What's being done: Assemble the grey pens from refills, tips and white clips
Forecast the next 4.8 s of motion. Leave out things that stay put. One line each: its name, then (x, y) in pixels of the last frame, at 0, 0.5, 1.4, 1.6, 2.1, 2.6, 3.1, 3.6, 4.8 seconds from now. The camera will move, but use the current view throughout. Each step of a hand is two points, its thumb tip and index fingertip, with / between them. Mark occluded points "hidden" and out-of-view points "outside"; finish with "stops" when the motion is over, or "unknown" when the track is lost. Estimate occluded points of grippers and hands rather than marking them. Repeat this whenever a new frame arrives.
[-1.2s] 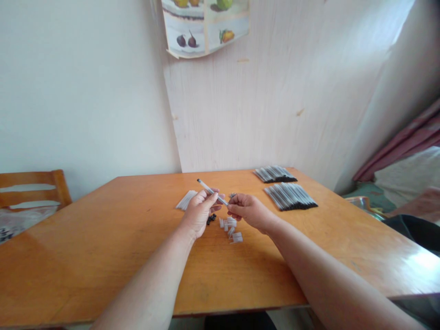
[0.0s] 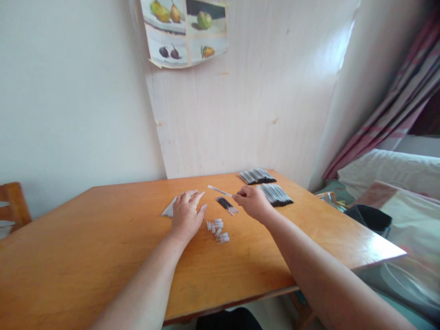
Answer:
grey pen with clear cap: (223, 192) (277, 191) (280, 191) (281, 192) (283, 192) (283, 192) hidden hidden hidden
left hand: (205, 206)/(205, 193) (203, 204)/(202, 195) (203, 205)/(201, 198) (203, 204)/(201, 198) (198, 203)/(197, 198) (197, 202)/(196, 199) (193, 200)/(192, 198) (174, 207)/(174, 205) (183, 208)/(182, 208)
right hand: (235, 197)/(239, 202) (276, 191)/(279, 197) (276, 198)/(279, 200) (281, 195)/(281, 198) (284, 200)/(283, 200) (280, 203)/(283, 203) (277, 198)/(279, 198) (265, 201)/(267, 202) (261, 201)/(263, 203)

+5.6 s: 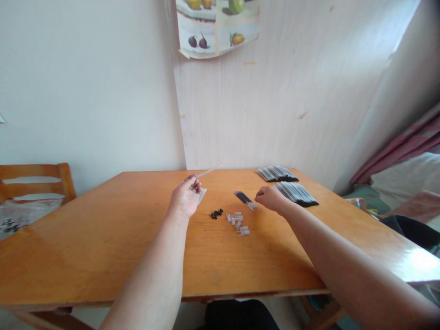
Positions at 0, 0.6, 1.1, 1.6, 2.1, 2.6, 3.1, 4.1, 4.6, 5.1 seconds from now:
translucent grey pen barrel: (203, 174) (195, 175) (187, 189) (188, 190) (190, 191) (191, 191) (196, 189) (215, 197) (219, 203) (218, 197)
black ink refill: hidden hidden hidden (245, 198) (245, 198) (246, 198) (244, 187) (237, 196) (238, 199) hidden
left hand: (195, 180)/(195, 178) (181, 176)/(184, 180) (180, 178)/(183, 182) (182, 179)/(186, 182) (183, 179)/(186, 182) (184, 179)/(187, 183) (195, 178)/(197, 177) (221, 202)/(226, 199) (226, 209)/(232, 208) (224, 202)/(229, 200)
right hand: (257, 201)/(258, 203) (250, 207)/(254, 209) (251, 206)/(255, 209) (251, 207)/(254, 209) (251, 208)/(254, 211) (252, 205)/(254, 208) (251, 191)/(251, 195) (254, 192)/(255, 190) (254, 189)/(258, 191) (249, 187)/(247, 194)

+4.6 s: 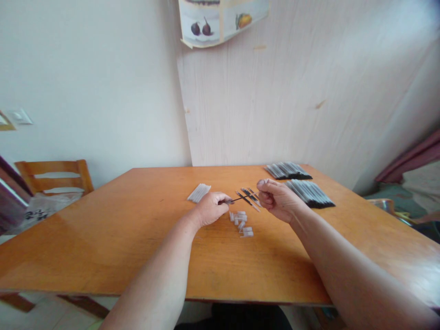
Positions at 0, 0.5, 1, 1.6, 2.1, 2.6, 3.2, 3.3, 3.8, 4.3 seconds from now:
translucent grey pen barrel: (221, 202) (221, 195) (216, 192) (215, 192) (216, 194) (221, 197) (222, 199) (221, 199) (222, 200) (226, 202)
small black pen tip: hidden hidden hidden (225, 212) (234, 198) (235, 192) (231, 195) (231, 196) stops
left hand: (228, 208)/(235, 207) (227, 201)/(233, 198) (221, 197)/(227, 194) (221, 198)/(227, 195) (224, 198)/(228, 197) (231, 201)/(234, 202) (231, 201)/(233, 206) (232, 202)/(233, 207) (232, 202)/(231, 209) (235, 205)/(234, 211)
right hand: (259, 188)/(263, 190) (254, 186)/(252, 192) (231, 208)/(224, 205) (229, 211)/(227, 210) (234, 203)/(232, 202) (237, 195)/(236, 194) (235, 197)/(235, 197) (234, 197)/(235, 197) (235, 198)/(235, 199) (235, 196)/(241, 207)

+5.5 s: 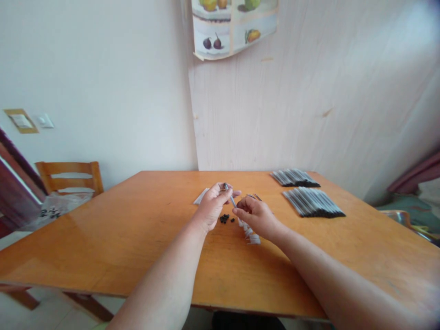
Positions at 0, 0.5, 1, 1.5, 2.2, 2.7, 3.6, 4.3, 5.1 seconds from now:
left hand: (232, 189)/(231, 190) (222, 185)/(223, 187) (222, 186)/(220, 190) (219, 186)/(218, 187) (220, 185)/(219, 185) (219, 185)/(220, 184) (219, 185)/(217, 184) (234, 194)/(235, 194) (227, 189)/(226, 192)
right hand: (234, 210)/(238, 211) (238, 207)/(242, 213) (238, 206)/(240, 211) (240, 203)/(242, 211) (243, 203)/(242, 212) (246, 202)/(244, 214) (243, 206)/(245, 214) (244, 202)/(245, 211) (251, 218)/(251, 219)

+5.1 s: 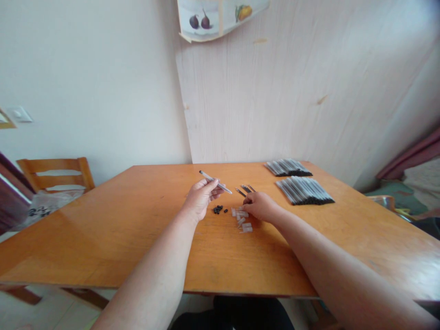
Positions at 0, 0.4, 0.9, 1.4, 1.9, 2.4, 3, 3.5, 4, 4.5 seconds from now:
small black pen tip: (201, 171) (201, 172) (200, 173) (202, 174) (205, 176) (206, 177) (207, 178) (206, 175) (206, 173) (208, 167)
translucent white clip cap: (241, 210) (241, 208) (239, 191) (235, 194) (236, 192) (237, 191) (239, 192) (239, 191) (237, 191) (232, 196)
left hand: (219, 181)/(218, 183) (220, 181)/(219, 184) (219, 181)/(218, 183) (221, 182)/(220, 184) (225, 183)/(224, 187) (227, 184)/(227, 187) (228, 184)/(227, 187) (228, 183)/(226, 187) (227, 182)/(226, 185) (225, 182)/(224, 180)
right hand: (245, 208)/(245, 210) (244, 208)/(245, 210) (238, 199)/(239, 199) (238, 197)/(239, 199) (239, 196)/(241, 197) (242, 196)/(244, 197) (243, 195)/(243, 197) (242, 195)/(243, 196) (241, 194)/(241, 194) (243, 190)/(243, 191)

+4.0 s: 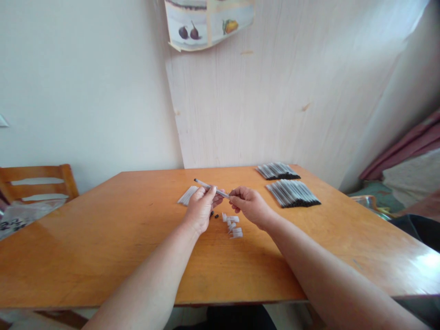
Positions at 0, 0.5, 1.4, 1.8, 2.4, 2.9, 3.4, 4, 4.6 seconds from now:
translucent grey pen barrel: (212, 189) (210, 188) (222, 198) (224, 200) (241, 178) (302, 178) (308, 189) (308, 189) hidden
translucent white clip cap: (227, 196) (221, 202) hidden hidden (229, 171) (292, 170) hidden hidden hidden
left hand: (216, 188)/(215, 191) (214, 187)/(214, 185) (221, 201)/(225, 199) (221, 201)/(224, 199) (211, 196)/(210, 183) (210, 194)/(208, 183) (209, 193)/(206, 184) (209, 193)/(206, 185) (202, 189)/(201, 183)
right hand: (231, 200)/(231, 199) (233, 195)/(233, 196) (235, 196)/(237, 202) (236, 202)/(239, 206) (255, 187)/(256, 191) (306, 182)/(306, 187) (311, 194)/(311, 198) (308, 197)/(309, 201) (309, 190)/(305, 194)

